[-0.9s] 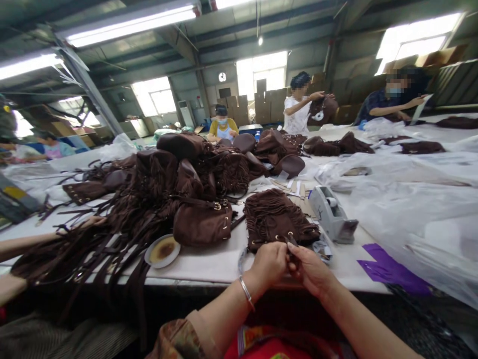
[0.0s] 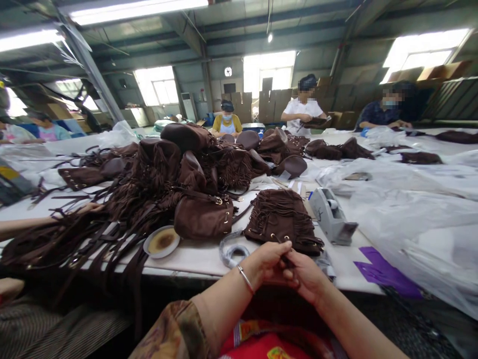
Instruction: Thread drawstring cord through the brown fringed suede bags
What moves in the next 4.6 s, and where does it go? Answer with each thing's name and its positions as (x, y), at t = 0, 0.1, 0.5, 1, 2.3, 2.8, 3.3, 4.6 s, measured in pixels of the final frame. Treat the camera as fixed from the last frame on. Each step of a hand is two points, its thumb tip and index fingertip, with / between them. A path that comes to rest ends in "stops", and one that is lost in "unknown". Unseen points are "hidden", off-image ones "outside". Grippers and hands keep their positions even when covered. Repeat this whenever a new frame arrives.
brown tasseled drawstring cord: (286, 259) (286, 263) (280, 265) (275, 257) (279, 246) (281, 245) (280, 244) (275, 241)
left hand: (292, 245)/(291, 260) (294, 251)/(293, 260) (289, 245)/(289, 259) (276, 246)/(283, 250) (283, 243)/(285, 244) (285, 243)/(287, 243) (286, 243)/(286, 243) (291, 247)/(280, 250)
right hand: (281, 249)/(282, 258) (279, 253)/(281, 261) (276, 261)/(278, 273) (294, 259)/(292, 264) unknown

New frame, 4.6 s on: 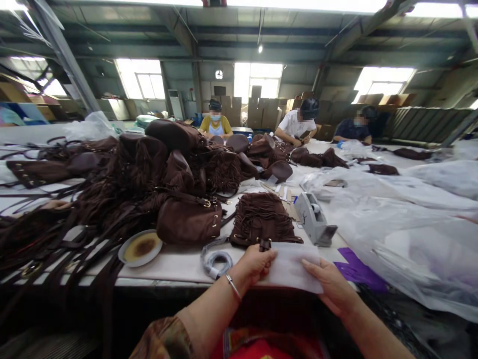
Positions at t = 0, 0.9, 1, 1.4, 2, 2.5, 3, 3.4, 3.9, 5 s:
brown tasseled drawstring cord: (265, 245) (264, 254) (265, 253) (265, 253) (267, 251) (268, 250) (271, 254) (267, 254) hidden hidden
white tissue wrapping sheet: (293, 266) (275, 265) (276, 268) (276, 267) (275, 261) (264, 261) (272, 260) (265, 260) (271, 252) (271, 248)
left hand: (280, 251)/(269, 254) (264, 261)/(265, 262) (261, 261)/(263, 263) (260, 262)/(261, 265) (265, 265)/(265, 266) (252, 255)/(249, 251) (264, 249)/(265, 250) (256, 236)/(264, 248) (270, 240)/(272, 249) (266, 245)/(266, 247)
right hand: (303, 262)/(296, 258) (276, 261)/(274, 261) (277, 265)/(276, 265) (276, 260)/(274, 261) (271, 249)/(268, 251) (268, 253)/(266, 251) (270, 253)/(268, 251) (269, 253)/(268, 251) (272, 253)/(271, 258) (272, 254)/(264, 251)

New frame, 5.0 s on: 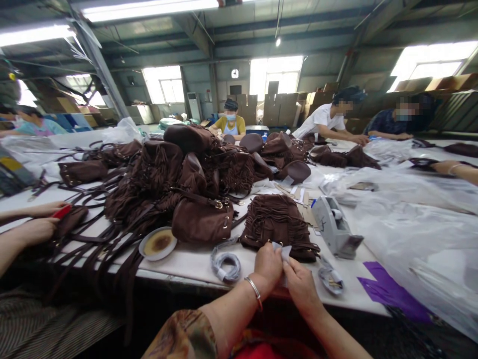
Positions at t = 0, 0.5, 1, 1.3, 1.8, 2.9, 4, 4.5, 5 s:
white tissue wrapping sheet: (283, 254) (277, 247) (274, 247) (273, 257) (276, 247) (275, 258) (281, 259) stops
left hand: (278, 250)/(278, 252) (280, 249)/(282, 258) (279, 247)/(278, 256) (277, 246)/(277, 259) (280, 259)/(282, 261) (276, 249)/(278, 258) (280, 249)/(279, 257) (275, 250)/(278, 258) (282, 238)/(287, 247)
right hand: (283, 261)/(276, 256) (274, 261)/(268, 253) (274, 270)/(270, 256) (282, 252)/(279, 258) (274, 248)/(276, 259) (277, 248)/(281, 256) (286, 250)/(289, 259) (284, 249)/(286, 258) (288, 246)/(287, 255)

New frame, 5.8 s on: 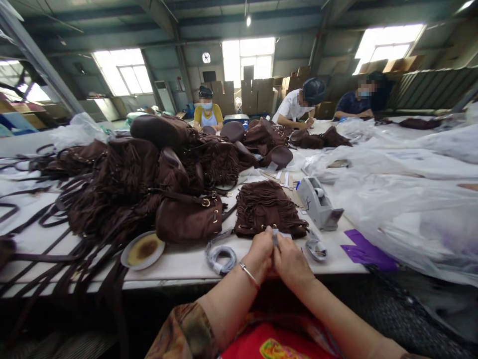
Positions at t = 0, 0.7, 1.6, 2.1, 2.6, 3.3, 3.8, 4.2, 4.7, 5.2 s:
white tissue wrapping sheet: (276, 238) (277, 248) (278, 252) (279, 251) (269, 255) (265, 238) (265, 241) (265, 237) stops
left hand: (273, 222)/(277, 234) (271, 226)/(276, 236) (277, 236)/(278, 239) (277, 237)/(276, 240) (278, 245)/(276, 245) (264, 237)/(267, 245) (263, 240)/(264, 247) stops
right hand: (277, 246)/(273, 237) (272, 241)/(271, 234) (282, 237)/(283, 244) (280, 232)/(282, 241) (268, 234)/(270, 241) (273, 238)/(270, 235) (269, 236)/(260, 238) (323, 208)/(318, 203) unknown

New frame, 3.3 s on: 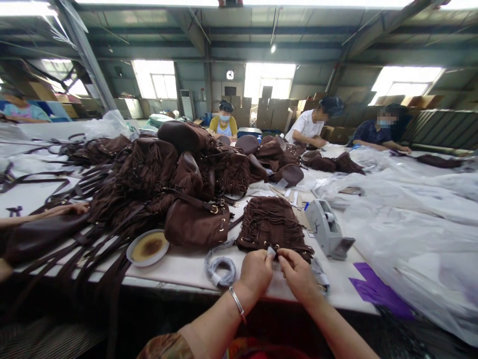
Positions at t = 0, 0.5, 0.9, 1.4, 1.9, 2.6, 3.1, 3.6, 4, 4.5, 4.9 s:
left hand: (270, 254)/(272, 263) (268, 257)/(268, 264) (268, 254)/(268, 264) (268, 255)/(268, 263) (267, 256)/(268, 265) (268, 258)/(268, 265) (268, 260)/(268, 252) (267, 259)/(268, 264) stops
right hand: (280, 257)/(276, 252) (275, 254)/(265, 254) (335, 234)/(329, 228) unknown

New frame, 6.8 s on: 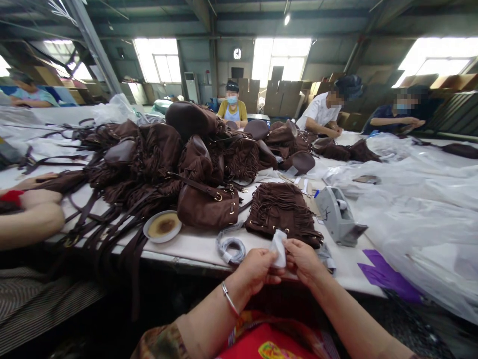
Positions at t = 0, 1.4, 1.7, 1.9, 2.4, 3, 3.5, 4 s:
white tissue wrapping sheet: (279, 249) (276, 240) (277, 239) (277, 240) (277, 241) (277, 242) (276, 244) (277, 246)
left hand: (281, 252)/(283, 260) (272, 248)/(274, 259) (274, 248)/(276, 252) (275, 248)/(277, 251) (273, 250)/(276, 254) (274, 254)/(277, 259) stops
right hand: (281, 238)/(287, 247) (360, 215)/(357, 220) (354, 216)/(355, 219) (365, 223)/(365, 226) (354, 241)/(360, 249) (271, 246)/(277, 256) (275, 249)/(280, 258) (279, 253)/(281, 249)

